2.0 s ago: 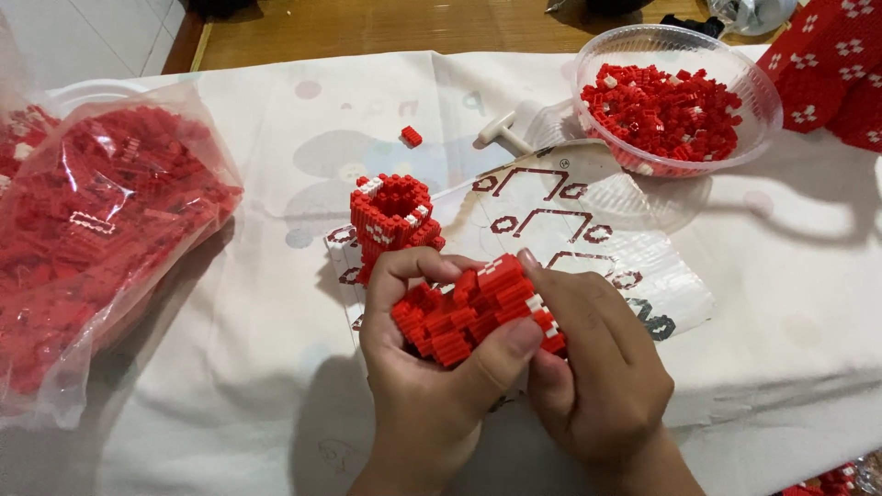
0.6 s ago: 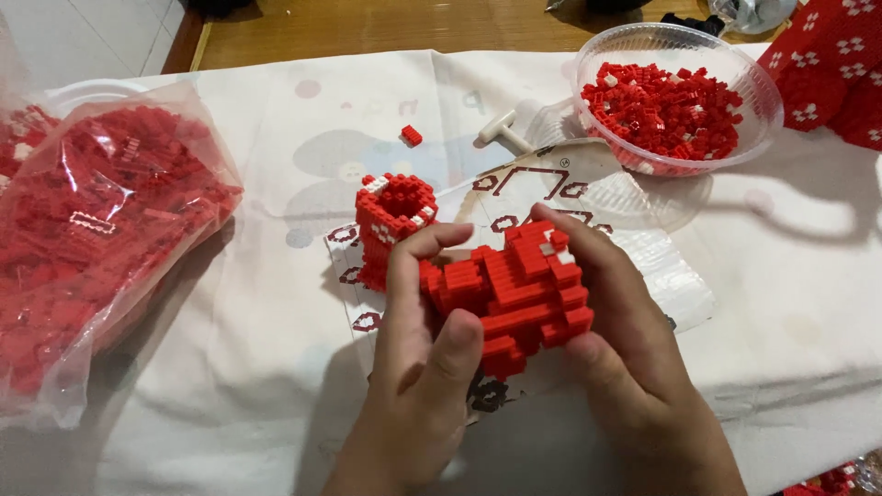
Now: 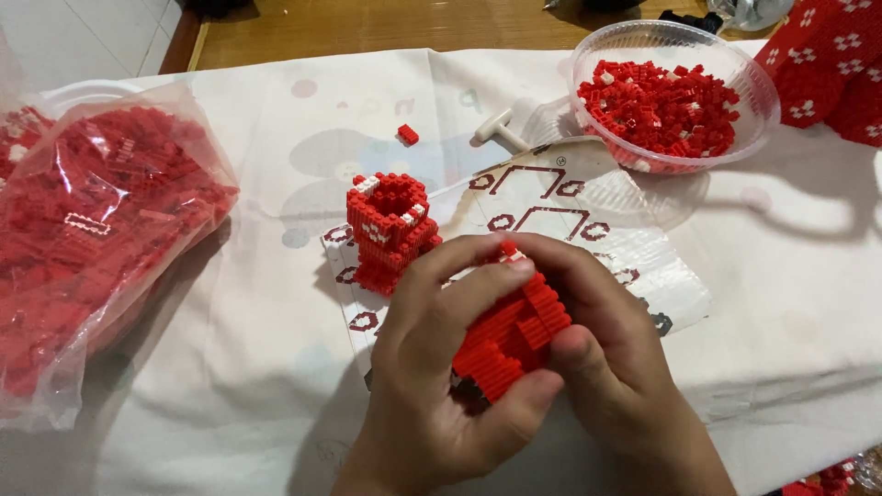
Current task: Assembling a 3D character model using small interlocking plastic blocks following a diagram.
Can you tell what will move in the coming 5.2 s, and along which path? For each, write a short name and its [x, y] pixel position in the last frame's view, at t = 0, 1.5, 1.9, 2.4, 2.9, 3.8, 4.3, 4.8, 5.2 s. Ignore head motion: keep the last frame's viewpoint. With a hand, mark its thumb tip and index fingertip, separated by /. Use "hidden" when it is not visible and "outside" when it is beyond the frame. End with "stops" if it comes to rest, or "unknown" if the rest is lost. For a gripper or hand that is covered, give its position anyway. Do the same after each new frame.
hollow red block body section: [489, 344] [494, 330] [493, 336] [490, 333] [467, 313] [401, 298] [427, 328] [562, 243] [566, 233]
red and white block ring: [540, 299] [546, 305] [548, 307] [544, 306] [602, 257] [563, 232] [599, 215] stops
red block assembly with white-flecked rim: [391, 229] [391, 229] [391, 229] [391, 229] [391, 229] [391, 229] [391, 229] [388, 230] [272, 219]
left hand: [551, 369]/[516, 266] [534, 356]/[519, 284] [528, 365]/[520, 285] [530, 363]/[508, 274] [474, 356]/[455, 271] [349, 343]/[367, 249] [401, 370]/[398, 271] [423, 268]/[411, 200] [301, 243]/[290, 188]
right hand: [569, 335]/[512, 242] [563, 337]/[523, 264] [573, 346]/[526, 257] [569, 347]/[526, 260] [621, 289]/[600, 194] [530, 285]/[530, 218] [460, 422]/[486, 253] [534, 287]/[561, 221] [539, 273]/[566, 211]

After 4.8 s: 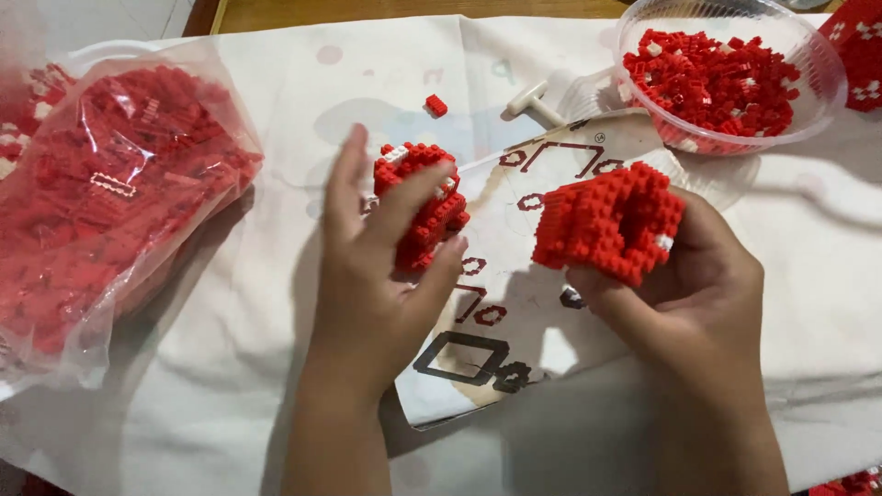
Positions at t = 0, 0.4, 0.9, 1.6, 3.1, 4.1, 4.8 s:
hollow red block body section: [606, 223] [610, 213] [603, 216] [565, 245] [540, 256] stops
red block assembly with white-flecked rim: [420, 203] [299, 187] [300, 183] [300, 183] [300, 188] [291, 180] [298, 187]
left hand: [456, 244]/[446, 171] [328, 214]/[320, 155] [302, 218]/[307, 187] [521, 301]/[529, 201] [351, 216]/[230, 150] [412, 234]/[407, 209] [334, 223]/[212, 157]
right hand: [573, 269]/[606, 200] [578, 254]/[610, 190] [568, 259]/[602, 190] [545, 282]/[576, 190] [528, 294]/[539, 217] [527, 290]/[544, 213] [526, 294]/[541, 222]

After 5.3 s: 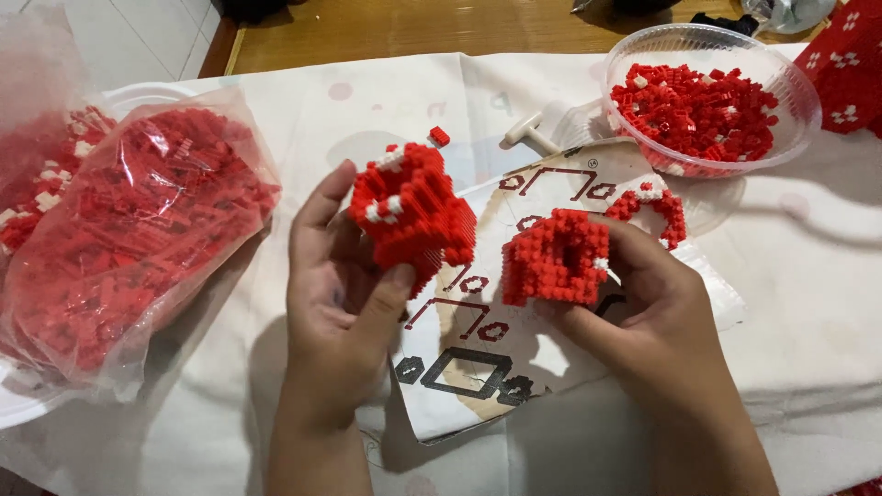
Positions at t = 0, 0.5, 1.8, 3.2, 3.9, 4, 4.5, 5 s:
hollow red block body section: [555, 259] [561, 255] [547, 266] [482, 243] [498, 254] [496, 264] [522, 297] [522, 301]
red and white block ring: [648, 215] [648, 215] [648, 215] [639, 230] [590, 265] [586, 264] [582, 278] [573, 281]
red block assembly with white-flecked rim: [412, 214] [419, 247] [404, 251] [364, 229] stops
left hand: [406, 267]/[347, 170] [385, 299]/[389, 198] [375, 293]/[391, 220] [496, 276]/[449, 195] [508, 289]/[457, 204] [513, 298]/[470, 212] [556, 319]/[542, 241] [559, 352]/[530, 237]
right hand: [540, 302]/[558, 225] [544, 296]/[558, 224] [529, 305]/[537, 243] [623, 265]/[637, 233] [588, 327]/[627, 217] [583, 325]/[629, 196] [596, 335]/[595, 242] [592, 334]/[589, 247]

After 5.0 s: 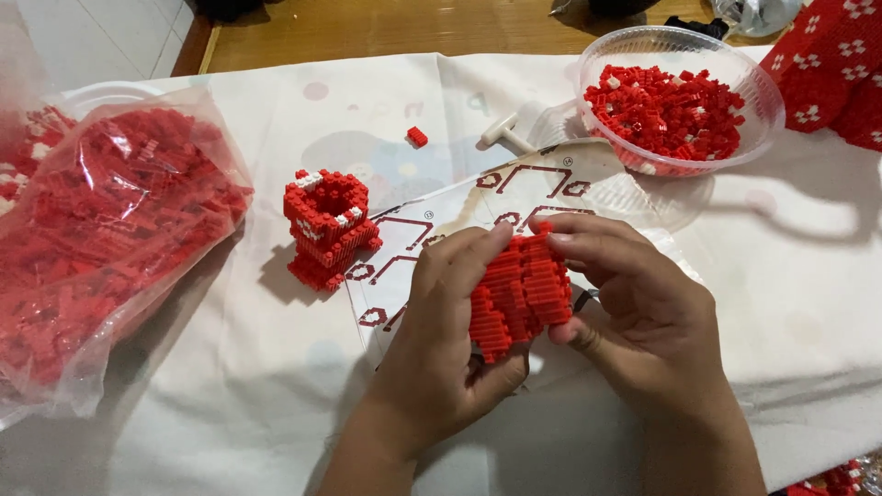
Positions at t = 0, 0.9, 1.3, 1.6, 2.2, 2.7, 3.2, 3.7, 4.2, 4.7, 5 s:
hollow red block body section: [496, 299] [498, 318] [498, 316] [480, 355] [512, 419] [529, 428] [537, 428] [491, 354] [501, 327] [522, 362] [534, 386]
red and white block ring: [546, 278] [539, 296] [538, 290] [535, 334] [571, 404] [579, 412] [592, 410] [551, 331] [560, 308] [585, 367] [597, 385]
left hand: [534, 349]/[503, 235] [534, 349]/[522, 260] [543, 386]/[509, 261] [423, 319]/[486, 254] [489, 338]/[529, 315] [514, 374]/[557, 325] [513, 367]/[554, 338] [425, 323]/[488, 285] [486, 345]/[516, 254] [508, 351]/[546, 311] [525, 389]/[557, 346]
right hand: [564, 330]/[561, 244] [542, 325]/[550, 258] [554, 331]/[551, 252] [538, 363]/[544, 327] [728, 364]/[516, 242] [663, 387]/[508, 238] [530, 218]/[507, 215] [583, 370]/[528, 272] [669, 331]/[555, 216] [661, 273]/[533, 234] [695, 320]/[508, 222]

